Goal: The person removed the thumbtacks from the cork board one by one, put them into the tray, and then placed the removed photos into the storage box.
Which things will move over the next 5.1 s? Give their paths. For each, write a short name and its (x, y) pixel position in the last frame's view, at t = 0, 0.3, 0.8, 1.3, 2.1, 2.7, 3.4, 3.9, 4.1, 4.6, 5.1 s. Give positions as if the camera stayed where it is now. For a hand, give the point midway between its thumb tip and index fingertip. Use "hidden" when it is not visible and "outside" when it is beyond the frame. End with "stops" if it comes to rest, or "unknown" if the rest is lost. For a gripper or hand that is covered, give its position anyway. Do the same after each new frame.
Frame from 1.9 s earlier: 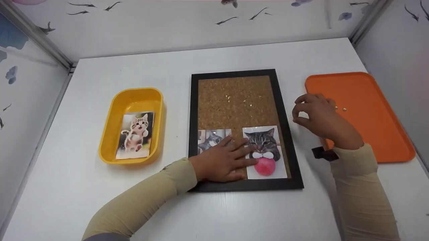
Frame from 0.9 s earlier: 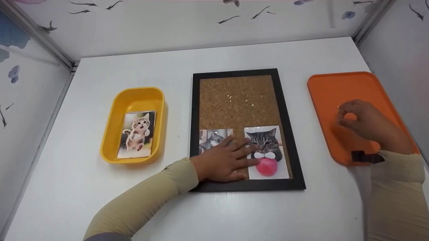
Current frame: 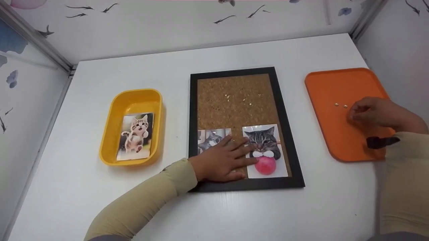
right hand: (351, 119) (346, 119) (345, 120) (344, 118) (332, 112) (294, 118) (269, 132) (270, 132) (271, 132) (268, 137) (267, 141)

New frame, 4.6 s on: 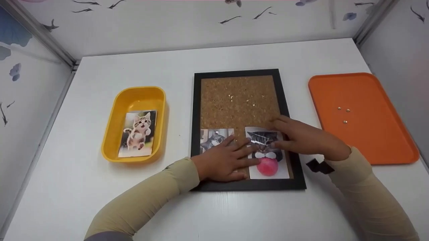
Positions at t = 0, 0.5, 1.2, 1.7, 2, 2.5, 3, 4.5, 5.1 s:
photo of tabby cat with pink ball: (267, 152) (266, 152) (265, 151) (266, 150) (266, 150) (267, 150) (267, 148) (261, 138) (238, 130)
right hand: (271, 138) (270, 143) (278, 128) (272, 135) (273, 137) (276, 139) (278, 137) (273, 127) (250, 117)

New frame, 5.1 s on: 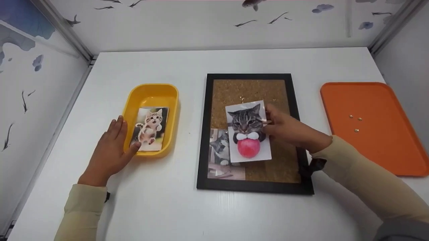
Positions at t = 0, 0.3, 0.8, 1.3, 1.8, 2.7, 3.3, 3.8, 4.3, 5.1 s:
photo of tabby cat with pink ball: (248, 131) (228, 131) (204, 123) (183, 117) (164, 114) (150, 114) (141, 115) (141, 118) (141, 119) (140, 122)
right hand: (261, 120) (241, 119) (216, 110) (198, 105) (178, 104) (163, 106) (154, 108) (153, 114) (150, 115) (148, 115)

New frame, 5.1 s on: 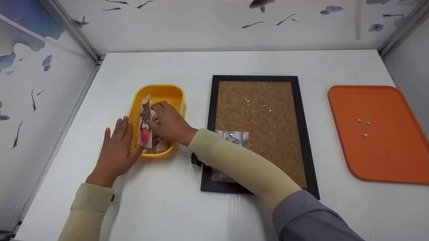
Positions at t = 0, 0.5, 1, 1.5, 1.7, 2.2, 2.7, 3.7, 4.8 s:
photo of tabby cat with pink ball: (145, 123) (146, 123) (150, 127) stops
right hand: (153, 115) (153, 117) (157, 120) (163, 124) unknown

